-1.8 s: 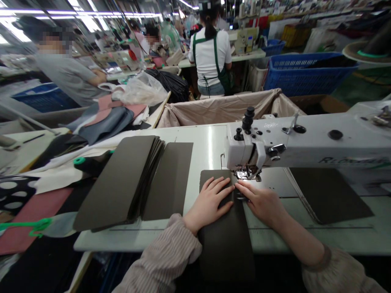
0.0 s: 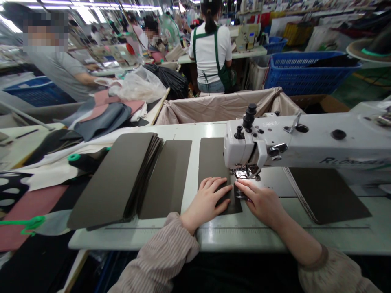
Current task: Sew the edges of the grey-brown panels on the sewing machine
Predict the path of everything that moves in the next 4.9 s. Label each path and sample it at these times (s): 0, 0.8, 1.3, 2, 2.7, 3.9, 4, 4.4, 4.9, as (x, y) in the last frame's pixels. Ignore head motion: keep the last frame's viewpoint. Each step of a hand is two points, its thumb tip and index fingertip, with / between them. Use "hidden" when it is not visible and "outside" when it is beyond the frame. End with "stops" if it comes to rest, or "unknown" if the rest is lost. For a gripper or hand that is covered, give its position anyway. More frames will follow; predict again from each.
grey-brown panel: (218, 170) (215, 157) (214, 150) (214, 148) (213, 148) (215, 218) (216, 217) (220, 219) (220, 218)
small thread snips: hidden hidden hidden hidden hidden (319, 270) (318, 271) (299, 262) (280, 260)
left hand: (229, 200)/(235, 187) (229, 196)/(233, 184) (231, 190)/(231, 172) (231, 190)/(231, 171) (232, 191)/(231, 170) (259, 253)/(270, 236) (268, 254)/(277, 243) (272, 253)/(270, 255) (268, 254)/(270, 255)
right hand: (249, 197)/(236, 183) (250, 197)/(237, 183) (249, 198)/(236, 184) (249, 198)/(236, 184) (249, 197)/(237, 184) (305, 265)/(297, 258) (306, 267)/(302, 264) (295, 267)/(292, 266) (285, 269)/(285, 271)

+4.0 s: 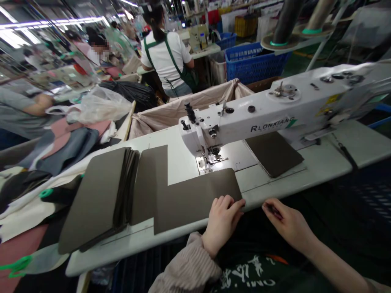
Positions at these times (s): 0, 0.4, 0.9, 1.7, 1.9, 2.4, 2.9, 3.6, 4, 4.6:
grey-brown panel: (196, 200) (199, 200) (200, 199) (199, 198) (198, 198) (198, 197) (198, 198) (199, 196) (200, 197) (213, 236)
small thread snips: (273, 210) (262, 209) (251, 214) (251, 209) (250, 209) (253, 209) (249, 211) (254, 208) (251, 207) (272, 180)
left hand: (241, 212)/(245, 202) (241, 210)/(241, 212) (240, 212)/(241, 212) (236, 208)/(240, 208) (236, 209)/(240, 208) (236, 209)/(240, 207) (240, 207)/(243, 208) (239, 211)/(240, 215) (200, 226)/(198, 210) (152, 227)/(154, 224)
right hand: (265, 210)/(264, 210) (259, 213)/(259, 214) (254, 218)/(256, 220) (252, 214)/(255, 218) (252, 215)/(254, 217) (251, 212)/(252, 216) (251, 215)/(254, 220) (254, 211)/(254, 214) (246, 211)/(243, 199) (262, 185)/(261, 186)

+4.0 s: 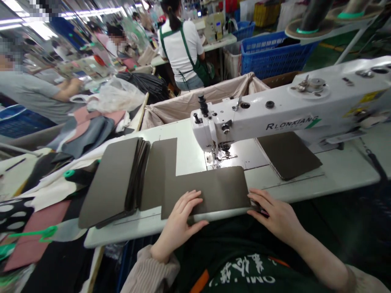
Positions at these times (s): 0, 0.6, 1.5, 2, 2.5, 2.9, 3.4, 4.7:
grey-brown panel: (206, 192) (221, 230) (137, 191) (110, 178) stops
grey-brown panel: (290, 155) (290, 155) (290, 155) (290, 155) (278, 165) (227, 217) (217, 211) (217, 208)
small thread snips: (258, 208) (285, 183) hidden hidden hidden hidden hidden hidden
left hand: (205, 220)/(204, 205) (160, 216)/(161, 213) (13, 233)/(24, 214) (117, 214)/(123, 198) (132, 206)/(131, 191) (235, 220)/(239, 198) (216, 191)/(215, 172) (215, 187)/(215, 169)
right hand: (253, 212)/(250, 198) (273, 187)/(271, 188) unknown

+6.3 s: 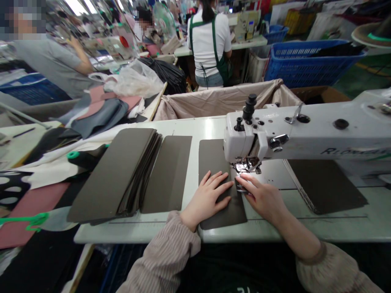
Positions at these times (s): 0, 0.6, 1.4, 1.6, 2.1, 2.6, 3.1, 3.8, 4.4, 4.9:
grey-brown panel: (219, 177) (216, 164) (213, 149) (213, 146) (213, 143) (213, 143) (212, 143) (197, 249) (222, 224) (232, 216)
small thread snips: hidden hidden hidden hidden hidden hidden hidden (240, 226) (324, 254) (302, 250)
left hand: (229, 198)/(235, 183) (230, 198)/(235, 183) (231, 190)/(232, 174) (231, 187)/(232, 169) (232, 185)/(232, 167) (228, 182)/(233, 169) (229, 180)/(229, 162) outside (275, 252)/(286, 226) (288, 241)/(295, 236)
right hand: (247, 192)/(237, 178) (247, 192)/(237, 178) (248, 192)/(237, 179) (248, 192)/(237, 178) (249, 192)/(238, 179) (249, 192)/(238, 178) (248, 192)/(237, 179) (245, 227)/(231, 208) (311, 247)/(300, 234) (297, 250)/(292, 248)

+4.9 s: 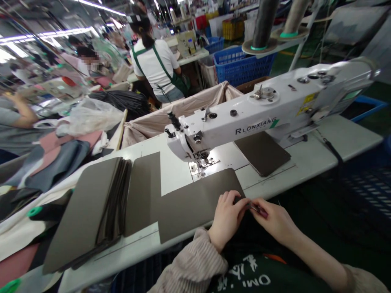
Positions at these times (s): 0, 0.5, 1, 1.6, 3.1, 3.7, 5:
grey-brown panel: (200, 205) (202, 204) (201, 203) (205, 208) (83, 209) stops
grey-brown panel: (263, 152) (263, 152) (263, 152) (263, 152) (258, 158) (203, 236) (202, 216)
small thread snips: (257, 208) (257, 211) (258, 207) (259, 198) (265, 175) (203, 196) hidden
left hand: (246, 206)/(250, 200) (245, 205)/(246, 205) (241, 220)/(242, 221) (163, 242)/(170, 232) (95, 243)/(91, 224) (211, 218)/(215, 201) (203, 196)/(199, 176)
right hand: (253, 210)/(252, 210) (257, 214)/(258, 216) (254, 209)/(259, 215) (250, 199)/(244, 195) (269, 176)/(261, 170) (201, 199)/(194, 193) (214, 181)/(203, 174)

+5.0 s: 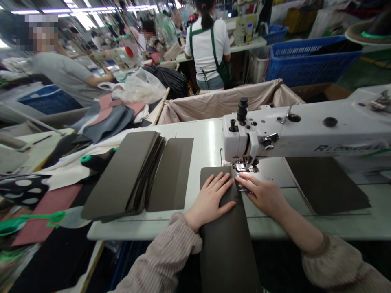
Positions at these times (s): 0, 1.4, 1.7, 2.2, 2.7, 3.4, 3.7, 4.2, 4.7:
grey-brown panel: (225, 223) (221, 198) (220, 189) (218, 175) (216, 164) (214, 154) (214, 147) stops
left hand: (235, 204)/(236, 180) (229, 196)/(233, 180) (229, 196)/(232, 181) (228, 195)/(233, 181) (228, 194)/(232, 181) (228, 193)/(231, 178) (230, 188)/(229, 170) (231, 185)/(230, 168) (230, 185)/(228, 167)

